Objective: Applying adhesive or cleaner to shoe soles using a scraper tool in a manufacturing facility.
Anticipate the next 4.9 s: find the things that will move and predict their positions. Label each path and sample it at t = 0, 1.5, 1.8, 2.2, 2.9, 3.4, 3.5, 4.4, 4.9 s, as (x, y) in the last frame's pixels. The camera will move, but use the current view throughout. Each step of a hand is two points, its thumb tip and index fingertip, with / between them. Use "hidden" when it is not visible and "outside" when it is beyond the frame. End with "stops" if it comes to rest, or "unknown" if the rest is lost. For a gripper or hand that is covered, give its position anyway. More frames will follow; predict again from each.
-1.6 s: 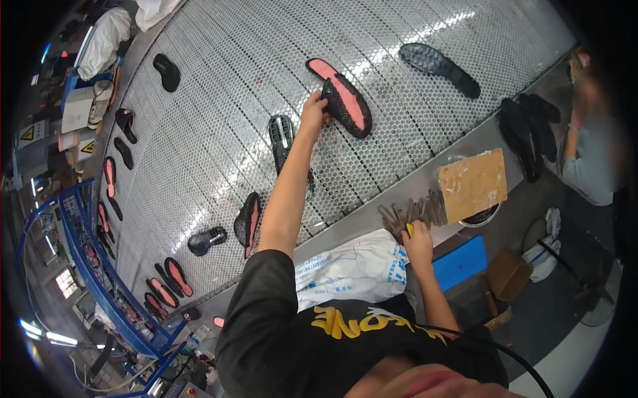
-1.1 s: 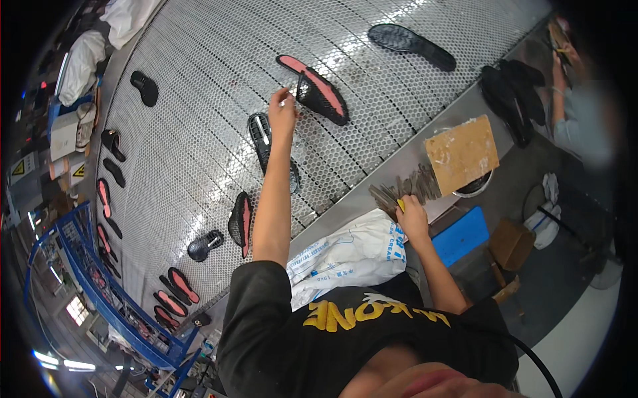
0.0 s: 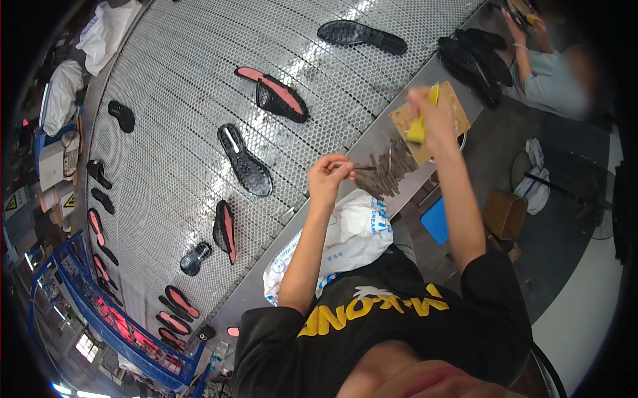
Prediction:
yellow scraper brush: (422, 117) (468, 136) (460, 181) (395, 205) (408, 190) (435, 217) (443, 224) (464, 163) (437, 159)
black woven sandal with pink base: hidden hidden hidden (246, 324) (225, 336) (398, 286) (410, 298) (397, 240) (383, 235)
left hand: (350, 165)/(346, 156) (342, 180)/(342, 177) (318, 190)/(316, 186) (257, 321)/(253, 318) (244, 351)/(235, 346) (396, 309)/(383, 281) (395, 321)/(400, 284) (377, 286)/(397, 226) (370, 269)/(376, 226)
right hand: (409, 92)/(410, 95) (488, 109)/(468, 106) (471, 170)/(454, 164) (404, 195)/(389, 191) (431, 187)/(405, 184) (473, 214)/(418, 250) (477, 221)/(427, 262) (466, 165)/(462, 161) (436, 166)/(432, 162)

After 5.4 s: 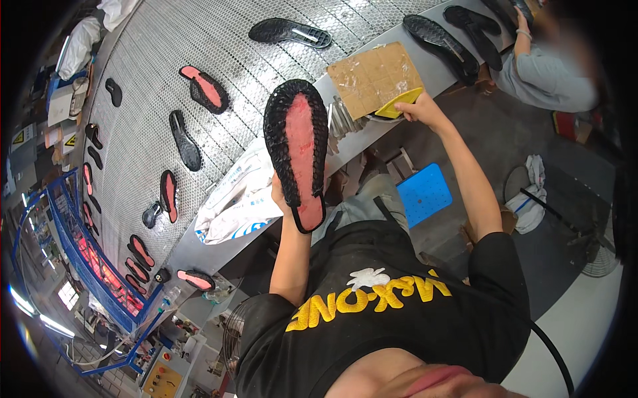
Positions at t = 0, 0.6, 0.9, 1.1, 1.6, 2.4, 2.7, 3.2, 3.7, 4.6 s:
yellow scraper brush: (399, 103) (422, 140) (372, 206) (337, 243) (341, 211) (423, 204) (353, 235) (509, 165) (524, 243) (462, 78)
black woven sandal with pink base: (298, 151) (305, 171) (298, 181) (293, 193) (307, 174) (314, 164) (303, 157) (218, 221) (387, 292) (350, 206)
left hand: (271, 172)/(296, 144) (282, 176)/(303, 156) (277, 179)/(300, 158) (269, 182)/(298, 168) (283, 159)/(310, 147) (273, 157)/(306, 142) (265, 153)/(295, 141) (202, 194)/(191, 191) (331, 230)/(368, 250) (319, 177)/(364, 181)
right hand: (396, 106)/(396, 106) (415, 135)/(409, 118) (369, 190)/(356, 177) (342, 224)/(328, 215) (345, 201)/(342, 183) (398, 202)/(397, 192) (354, 232)/(344, 221) (512, 172)/(488, 145) (540, 246)/(468, 280) (475, 89)/(443, 68)

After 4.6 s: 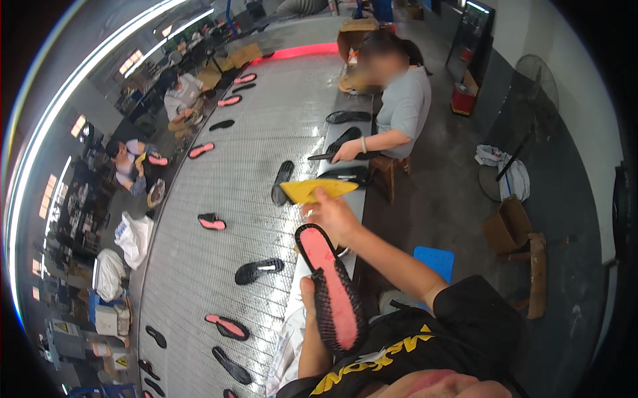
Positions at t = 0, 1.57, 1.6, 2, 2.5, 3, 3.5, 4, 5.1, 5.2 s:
yellow scraper brush: (315, 190) (308, 283) (305, 287) (306, 316) (307, 339) (308, 334) (295, 292) (295, 252) (349, 204) (337, 204)
black woven sandal with pink base: (331, 289) (301, 315) (301, 316) (296, 317) (292, 312) (286, 301) (286, 295) (282, 298) (252, 257) (252, 257)
left hand: (300, 281)/(329, 272) (264, 297)/(292, 289) (263, 295)/(292, 288) (258, 295)/(287, 287) (260, 283)/(280, 283) (254, 274)/(272, 275) (252, 269)/(269, 270) (248, 280)/(263, 276) (245, 255)/(245, 254) (245, 260)/(245, 259)
right hand: (320, 188)/(308, 195) (306, 283)/(298, 279) (303, 286)/(294, 282) (304, 309)/(288, 305) (307, 329)/(290, 325) (305, 339)/(293, 339) (295, 301)/(289, 298) (298, 261)/(298, 260) (348, 207)/(347, 206) (341, 201)/(338, 201)

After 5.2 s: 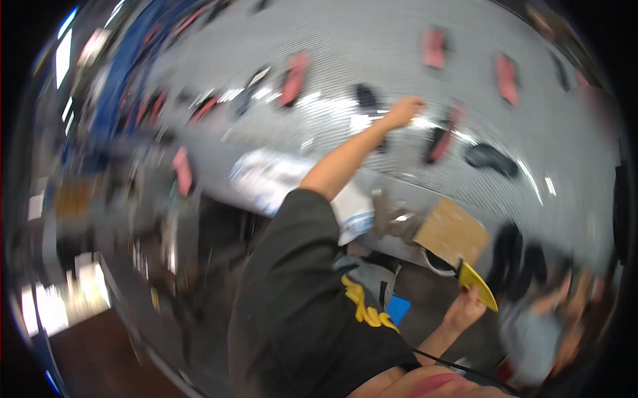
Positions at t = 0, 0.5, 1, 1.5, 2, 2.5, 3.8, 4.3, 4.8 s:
yellow scraper brush: (477, 285) (386, 204) (315, 164) (470, 314) (446, 275) (440, 263) (468, 318) (415, 330) (422, 314)
black woven sandal with pink base: (183, 171) (196, 157) (188, 164) (196, 119) (345, 202) (391, 218) (403, 239) (390, 278) (398, 262)
left hand: (430, 112)/(431, 110) (186, 154)/(186, 153) (185, 164)/(187, 162) (189, 119)/(205, 94) (345, 186)/(369, 196) (344, 193)/(385, 202) (379, 197)/(402, 205) (391, 215)/(413, 242) (400, 206)/(420, 219)
right hand: (477, 292)/(479, 286) (384, 203)/(389, 197) (311, 167)/(320, 166) (467, 318)/(472, 308) (445, 280)/(447, 275) (438, 266)/(441, 261) (464, 316)/(473, 308) (423, 325)/(436, 317) (422, 313)/(433, 305)

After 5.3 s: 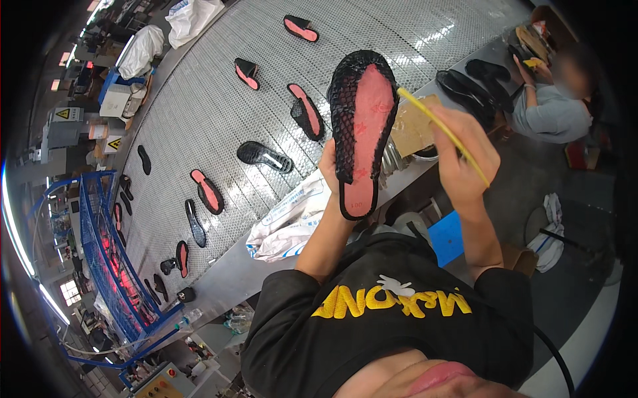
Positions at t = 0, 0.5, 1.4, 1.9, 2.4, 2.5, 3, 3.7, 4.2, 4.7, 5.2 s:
yellow scraper brush: (444, 133) (404, 159) (424, 133) (428, 153) (423, 156) (439, 158) (406, 188) (440, 135) (450, 110) (492, 129) (495, 150)
black woven sandal with pink base: (362, 131) (364, 125) (370, 137) (385, 141) (384, 141) (385, 144) (378, 131) (381, 140) (373, 131) (354, 98) (383, 67)
left hand: (327, 138)/(355, 121) (331, 144)/(355, 128) (343, 136)/(366, 127) (349, 141)/(371, 133) (338, 143)/(363, 131) (338, 143)/(365, 128) (333, 141)/(358, 121) (345, 136)/(369, 126) (349, 127)/(367, 119) (343, 103)/(356, 101) (380, 76)/(381, 79)
right hand: (434, 135)/(431, 114) (411, 153)/(409, 133) (407, 149)/(406, 136) (441, 131)/(436, 114) (430, 148)/(428, 129) (437, 149)/(436, 129) (417, 172)/(415, 155) (434, 141)/(430, 127) (441, 113)/(438, 100) (487, 129)/(489, 122) (489, 149)/(490, 144)

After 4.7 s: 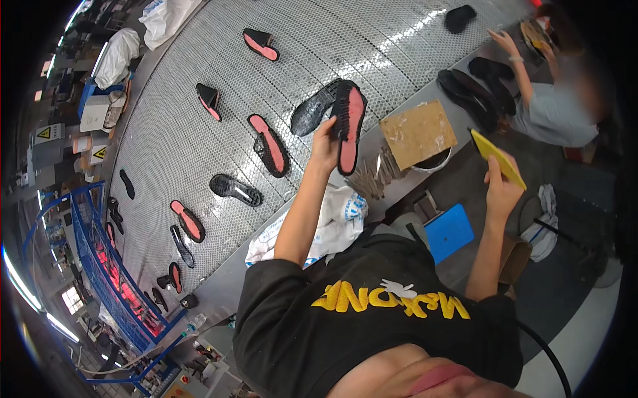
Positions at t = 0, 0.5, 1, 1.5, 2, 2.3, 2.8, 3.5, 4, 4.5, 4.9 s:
yellow scraper brush: (496, 158) (495, 171) (498, 181) (498, 202) (499, 221) (492, 210) (487, 205) (489, 230) (498, 234) (517, 152) (526, 137)
black woven sandal with pink base: (348, 125) (377, 72) (375, 68) stops
thin metal shank strip: hidden hidden hidden hidden hidden hidden (326, 98) (318, 110) stops
thin metal shank strip: hidden hidden hidden hidden hidden hidden hidden hidden (367, 140) (430, 27) (431, 20)
left hand: (334, 116)/(348, 112) (373, 74)/(373, 77) (371, 67)/(370, 71) (383, 156)/(376, 153) (370, 146)/(367, 145) (321, 107)/(317, 106) (328, 106)/(327, 106) (379, 161)/(377, 153) (360, 135)/(359, 133) (430, 25)/(428, 24) (426, 19)/(424, 19)
right hand: (492, 158)/(494, 150) (490, 169)/(491, 163) (495, 181)/(497, 176) (495, 202)/(498, 197) (493, 218)/(496, 212) (489, 210)/(491, 205) (482, 203)/(484, 198) (485, 228)/(489, 223) (494, 231)/(496, 226) (515, 154)/(514, 151) (524, 137)/(523, 134)

